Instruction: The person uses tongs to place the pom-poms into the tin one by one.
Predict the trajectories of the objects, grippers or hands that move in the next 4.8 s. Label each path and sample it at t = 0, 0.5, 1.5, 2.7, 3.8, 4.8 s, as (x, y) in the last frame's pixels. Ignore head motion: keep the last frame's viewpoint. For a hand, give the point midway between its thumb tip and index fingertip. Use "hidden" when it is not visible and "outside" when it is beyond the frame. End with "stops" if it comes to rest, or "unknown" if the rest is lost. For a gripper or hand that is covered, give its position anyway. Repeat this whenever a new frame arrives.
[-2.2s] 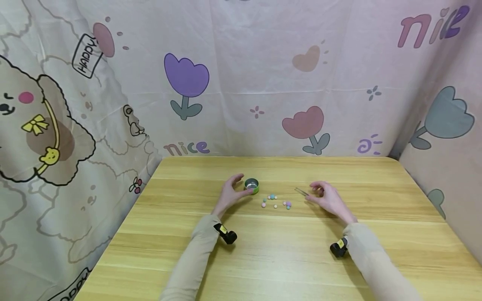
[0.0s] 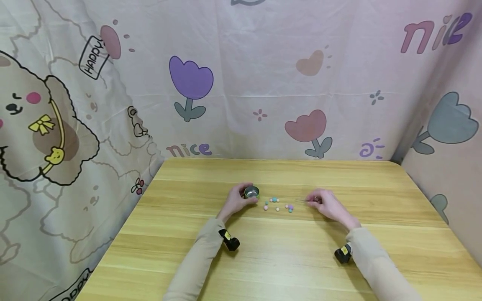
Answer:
thin metal tongs: (305, 201) (302, 204) (301, 205) (302, 202) (293, 194) (271, 190)
purple pom-pom: (291, 207) (291, 207) (291, 206) (291, 204) (282, 195) (261, 190)
right hand: (304, 205) (302, 208) (301, 207) (301, 206) (292, 196) (268, 192)

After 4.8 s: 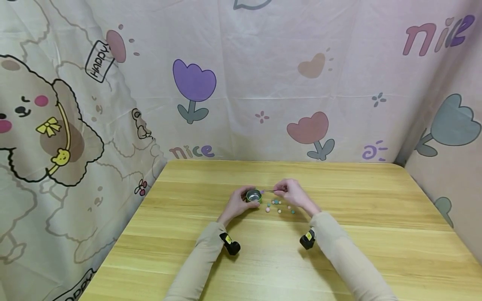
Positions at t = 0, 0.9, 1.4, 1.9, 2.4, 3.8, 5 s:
thin metal tongs: (273, 191) (268, 192) (284, 195) (298, 201) (305, 204) (304, 210) (304, 210)
purple pom-pom: (263, 192) (255, 198) stops
right hand: (270, 194) (265, 194) (281, 198) (296, 205) (302, 208) (303, 215) (302, 215)

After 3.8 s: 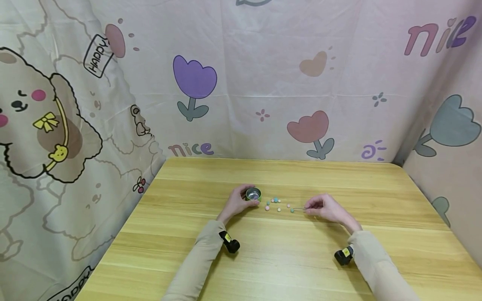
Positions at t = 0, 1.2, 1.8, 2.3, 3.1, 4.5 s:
thin metal tongs: (304, 209) (304, 209) (302, 207) (298, 203) (286, 195) (267, 189)
small teal pom-pom: (292, 211) (292, 210) (291, 209) (287, 205) (275, 196) (257, 191)
right hand: (303, 213) (302, 213) (301, 211) (297, 207) (284, 198) (265, 192)

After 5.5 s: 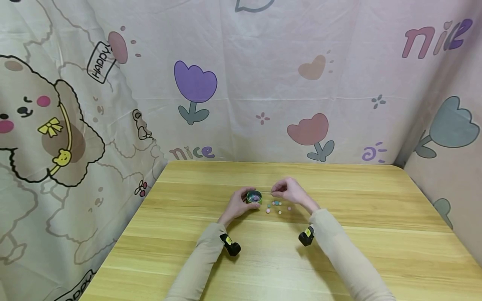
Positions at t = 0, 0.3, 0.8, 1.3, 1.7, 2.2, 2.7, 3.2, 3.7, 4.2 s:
thin metal tongs: (270, 192) (283, 197) (297, 205) (299, 206) (300, 207) (300, 208) (300, 207) (299, 206) (296, 204) (292, 201)
right hand: (268, 195) (280, 200) (297, 208) (298, 210) (300, 211) (299, 212) (298, 212) (298, 211) (295, 208) (291, 205)

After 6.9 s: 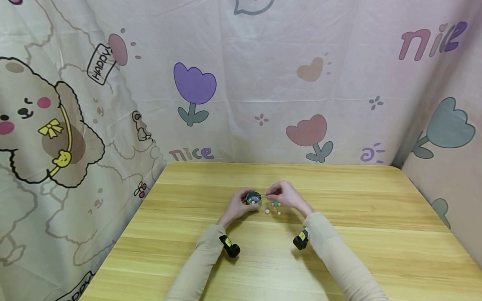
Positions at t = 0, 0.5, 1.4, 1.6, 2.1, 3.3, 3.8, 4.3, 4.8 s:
thin metal tongs: (266, 196) (279, 197) (290, 203) (289, 203) (289, 203) (290, 202) (290, 202) (288, 200) (284, 198)
right hand: (263, 199) (276, 201) (288, 206) (288, 206) (287, 206) (289, 206) (289, 205) (287, 204) (283, 202)

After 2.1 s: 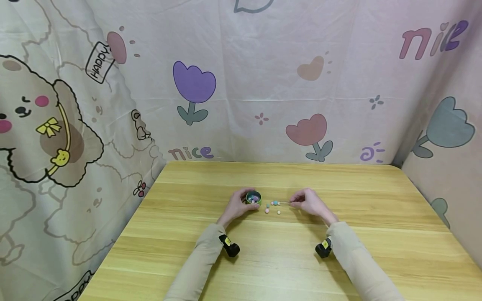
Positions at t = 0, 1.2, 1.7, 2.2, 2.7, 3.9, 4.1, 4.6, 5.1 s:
thin metal tongs: (289, 202) (290, 202) (290, 201) (288, 199) (284, 198) (272, 194) (271, 194) stops
small white pom-pom: (279, 203) (280, 202) (279, 201) (277, 199) (274, 197) (262, 194) (260, 194) (258, 194) (256, 200)
right hand: (287, 206) (289, 206) (289, 205) (287, 203) (283, 201) (269, 198) (268, 198) (265, 197) (264, 197)

